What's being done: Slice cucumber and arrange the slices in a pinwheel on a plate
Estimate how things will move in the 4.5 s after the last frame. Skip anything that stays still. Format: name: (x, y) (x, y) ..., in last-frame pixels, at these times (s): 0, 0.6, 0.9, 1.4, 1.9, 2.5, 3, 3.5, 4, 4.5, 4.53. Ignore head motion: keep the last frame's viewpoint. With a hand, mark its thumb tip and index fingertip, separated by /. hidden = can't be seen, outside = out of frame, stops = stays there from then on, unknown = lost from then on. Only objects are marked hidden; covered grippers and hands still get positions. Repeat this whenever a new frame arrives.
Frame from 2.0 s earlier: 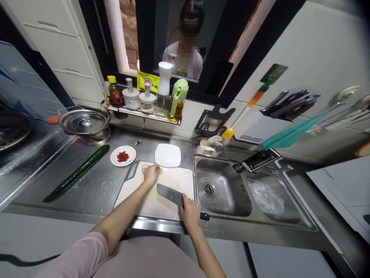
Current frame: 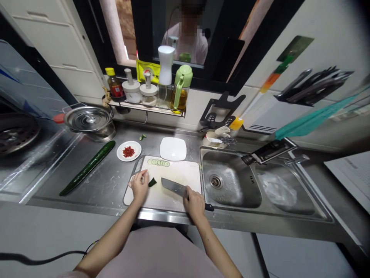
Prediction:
kitchen knife with black handle: (183, 192) (183, 194) (183, 195) (178, 193) (165, 193) (163, 194) (161, 194) (160, 192) stops
left hand: (146, 173)/(147, 171) (150, 183)/(150, 179) (153, 185)/(153, 178) (154, 187)/(153, 182) (152, 186)/(154, 184) stops
right hand: (187, 196)/(187, 187) (187, 200)/(187, 189) (187, 201)/(187, 190) (181, 195)/(181, 191) (170, 197)/(169, 197) (167, 199)/(167, 200) (168, 203)/(165, 201) (167, 201)/(164, 200) stops

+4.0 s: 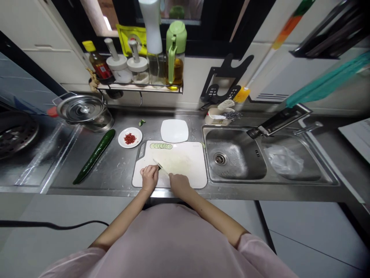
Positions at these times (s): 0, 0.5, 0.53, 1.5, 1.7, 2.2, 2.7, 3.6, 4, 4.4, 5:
kitchen knife with black handle: (167, 174) (166, 172) (166, 172) (165, 169) (165, 170) (169, 171) (185, 169) (190, 174) (197, 172) (197, 171) (196, 167)
thin cucumber slice: hidden hidden hidden hidden hidden hidden (172, 161) (175, 161) (172, 147) stops
left hand: (157, 168)/(159, 168) (157, 168)/(159, 168) (157, 168)/(159, 167) (157, 168)/(159, 166) (157, 168)/(159, 166) (156, 167)/(158, 164) (159, 158)/(160, 154) (173, 159)/(174, 159) (170, 147)/(171, 146) (170, 146)/(173, 146) (164, 165)/(164, 160)
right hand: (173, 181)/(171, 179) (173, 179)/(170, 178) (173, 179)/(170, 177) (171, 175)/(169, 174) (172, 175)/(168, 174) (173, 174)/(173, 174) (188, 174)/(187, 164) (191, 178)/(191, 169) (196, 175)/(199, 167) (197, 175)/(200, 166) (195, 172)/(199, 165)

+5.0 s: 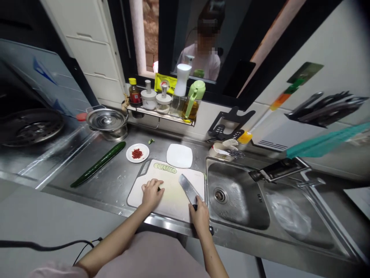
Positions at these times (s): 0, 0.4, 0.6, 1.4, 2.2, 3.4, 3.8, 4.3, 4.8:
kitchen knife with black handle: (193, 198) (192, 197) (192, 198) (191, 197) (191, 197) (191, 197) (185, 196) (175, 202) (173, 203)
short cucumber end piece: (158, 188) (156, 189) (155, 186) (143, 168) stops
thin cucumber slice: (174, 171) (174, 171) (174, 171) (174, 171) (174, 171) (162, 184) stops
left hand: (163, 188)/(163, 182) (155, 192)/(158, 185) (154, 189)/(156, 183) (144, 170)/(141, 164) (171, 171)/(172, 168) (160, 181)/(161, 181) stops
right hand: (192, 204)/(197, 196) (191, 203)/(195, 196) (191, 204)/(195, 197) (191, 204)/(195, 196) (190, 205)/(195, 196) (190, 205)/(194, 197) (187, 202)/(187, 203) (180, 207)/(179, 207) (179, 210)/(177, 209)

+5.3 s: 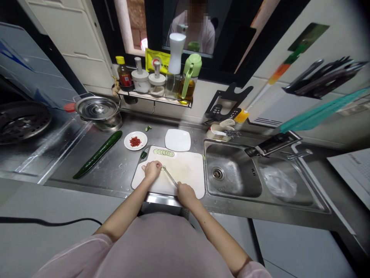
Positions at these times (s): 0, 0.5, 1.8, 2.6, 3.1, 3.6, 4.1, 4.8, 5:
kitchen knife with black handle: (175, 183) (175, 182) (177, 185) (183, 179) (187, 179) (192, 179) (190, 178) (184, 177) (181, 177)
thin cucumber slice: (172, 154) (172, 154) (172, 154) (172, 154) (172, 154) (173, 153) (173, 154) (167, 164) (168, 163)
thin cucumber slice: (164, 168) (164, 168) (165, 168) (155, 156) stops
left hand: (160, 166)/(161, 167) (160, 167)/(162, 167) (161, 168)/(162, 167) (152, 156)/(154, 155) (158, 155)/(159, 155) (171, 153)/(172, 152) (172, 154)/(173, 153) (164, 163)/(165, 163) (164, 161)/(165, 163)
right hand: (181, 190)/(178, 188) (181, 189)/(179, 187) (183, 191)/(180, 190) (186, 184)/(185, 184) (189, 183)/(189, 182) (194, 182)/(193, 181) (192, 181)/(191, 180) (187, 180)/(187, 181) (185, 180)/(184, 181)

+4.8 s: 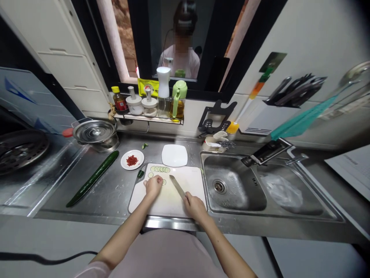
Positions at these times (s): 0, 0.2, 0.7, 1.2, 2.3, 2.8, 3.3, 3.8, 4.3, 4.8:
kitchen knife with black handle: (182, 195) (179, 195) (179, 198) (176, 198) (174, 196) (175, 197) (174, 197) (174, 197) (174, 197) (176, 199)
right hand: (185, 197)/(186, 198) (183, 198)/(183, 199) (182, 201)/(182, 202) (180, 202)/(180, 202) (180, 201)/(177, 198) (181, 202)/(177, 199) (179, 202)/(176, 199) (180, 202)/(176, 199) (180, 203)/(176, 200) (181, 204)/(178, 202)

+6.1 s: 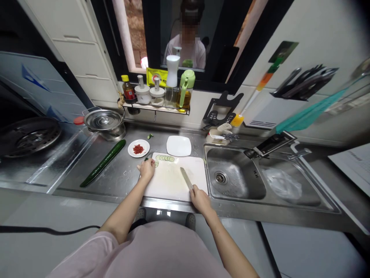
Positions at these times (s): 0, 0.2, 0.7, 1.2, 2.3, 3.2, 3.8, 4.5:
kitchen knife with black handle: (190, 185) (190, 186) (190, 185) (190, 186) (191, 187) (180, 187) (179, 187) (177, 184)
thin cucumber slice: (172, 159) (172, 159) (172, 159) (172, 159) (170, 171) (166, 170) stops
left hand: (153, 164)/(155, 163) (154, 163)/(155, 163) (156, 163)/(158, 162) (169, 161)/(170, 159) (169, 169)/(168, 169) (164, 167)/(164, 168) stops
right hand: (192, 190)/(192, 190) (192, 190)/(192, 190) (192, 190)/(192, 190) (192, 190)/(192, 191) (193, 189)/(193, 190) (182, 189)/(183, 189) (182, 189)/(182, 189) (182, 189)/(179, 186)

